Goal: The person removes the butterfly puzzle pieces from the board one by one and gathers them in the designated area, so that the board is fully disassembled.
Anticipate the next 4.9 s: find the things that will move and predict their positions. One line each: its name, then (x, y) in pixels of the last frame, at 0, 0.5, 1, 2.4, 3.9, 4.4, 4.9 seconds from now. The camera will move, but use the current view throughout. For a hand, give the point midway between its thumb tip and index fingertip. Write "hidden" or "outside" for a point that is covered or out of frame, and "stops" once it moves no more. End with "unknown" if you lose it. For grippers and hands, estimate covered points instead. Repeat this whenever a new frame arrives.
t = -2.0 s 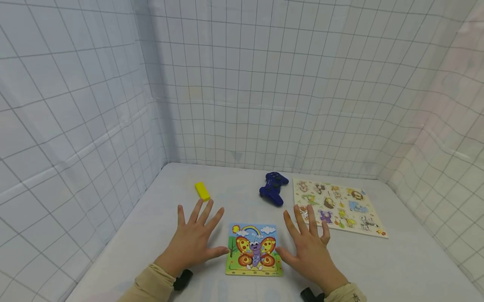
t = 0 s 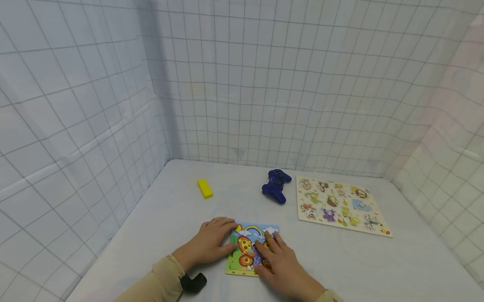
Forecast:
puzzle piece with sun and wing tip: (240, 233) (240, 233) (240, 233) (240, 232) (180, 228) stops
left hand: (231, 235) (232, 235) (231, 233) (231, 227) (170, 221) (177, 216) (237, 232)
right hand: (246, 253) (238, 256) stops

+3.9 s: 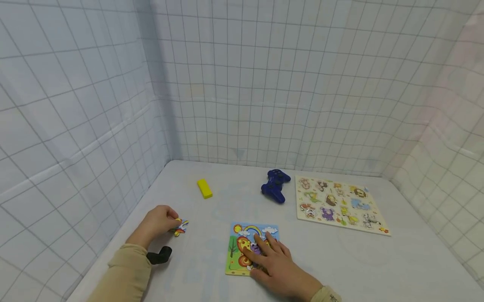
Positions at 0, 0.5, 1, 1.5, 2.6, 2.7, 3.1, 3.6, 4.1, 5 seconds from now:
puzzle piece with rainbow: (253, 231) (253, 231) (253, 231) (254, 232) (256, 233) (256, 233) (256, 232) (213, 214) (200, 226) (202, 228)
left hand: (171, 221) (177, 216) (236, 231) (238, 232) (241, 229) (241, 228) (241, 227) (200, 213) (185, 225) (189, 227)

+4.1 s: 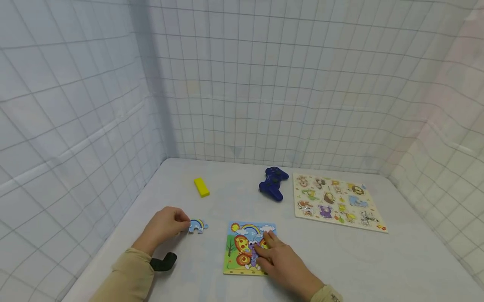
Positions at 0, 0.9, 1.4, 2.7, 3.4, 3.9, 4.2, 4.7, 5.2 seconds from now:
puzzle piece with cloud and wing tip: (267, 229) (267, 229) (267, 229) (268, 232) (268, 231) (253, 214) (217, 215) (217, 225) (220, 227)
left hand: (181, 224) (186, 226) (237, 228) (254, 237) (255, 233) (239, 216) (205, 218) (201, 226) (203, 227)
right hand: (247, 252) (247, 252) (246, 252) (258, 248) stops

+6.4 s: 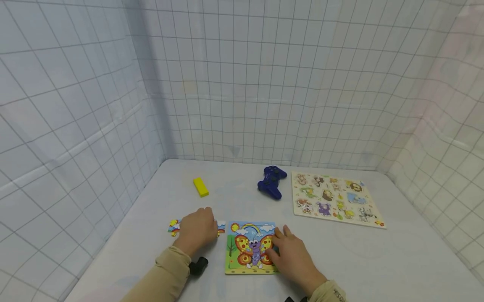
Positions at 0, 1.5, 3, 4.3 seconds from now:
left hand: (205, 224) (229, 243) (229, 234) (229, 237)
right hand: (260, 245) (243, 249) (238, 248) (237, 253)

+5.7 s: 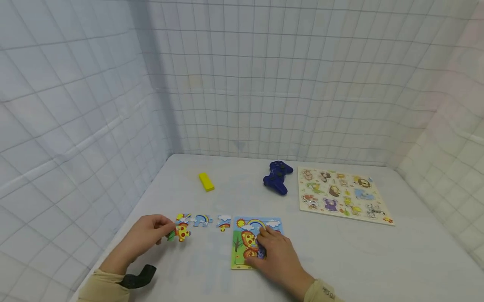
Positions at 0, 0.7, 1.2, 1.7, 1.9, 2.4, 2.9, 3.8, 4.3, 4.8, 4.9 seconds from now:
puzzle piece with purple butterfly face: hidden hidden hidden hidden (261, 244) (260, 242) (261, 241) (252, 233) (196, 234) (197, 242) (197, 242)
left hand: (170, 227) (165, 233) (165, 231) (242, 233) (244, 235) (245, 236) (247, 234) (239, 222) (186, 225) (187, 234) (188, 233)
right hand: (243, 247) (242, 247) (243, 247) (242, 247) (247, 244) (258, 244) stops

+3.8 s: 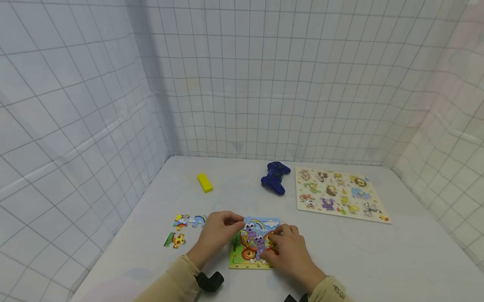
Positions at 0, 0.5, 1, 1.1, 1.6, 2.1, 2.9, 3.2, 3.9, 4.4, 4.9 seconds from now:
puzzle piece with purple butterfly face: (250, 232) (195, 235) (196, 242) stops
puzzle piece with yellow spotted wing: (270, 242) (270, 242) (270, 242) (270, 242) (270, 242) (270, 242) (271, 239) (271, 239) (271, 239) (271, 239) (258, 228)
left hand: (237, 222) (185, 226) (186, 234) (187, 234) (187, 236) (235, 234) (255, 239) (256, 239) (256, 239) (257, 236) (242, 224)
right hand: (256, 246) (255, 246) (255, 246) (256, 246) (255, 246) (256, 242) (261, 232) stops

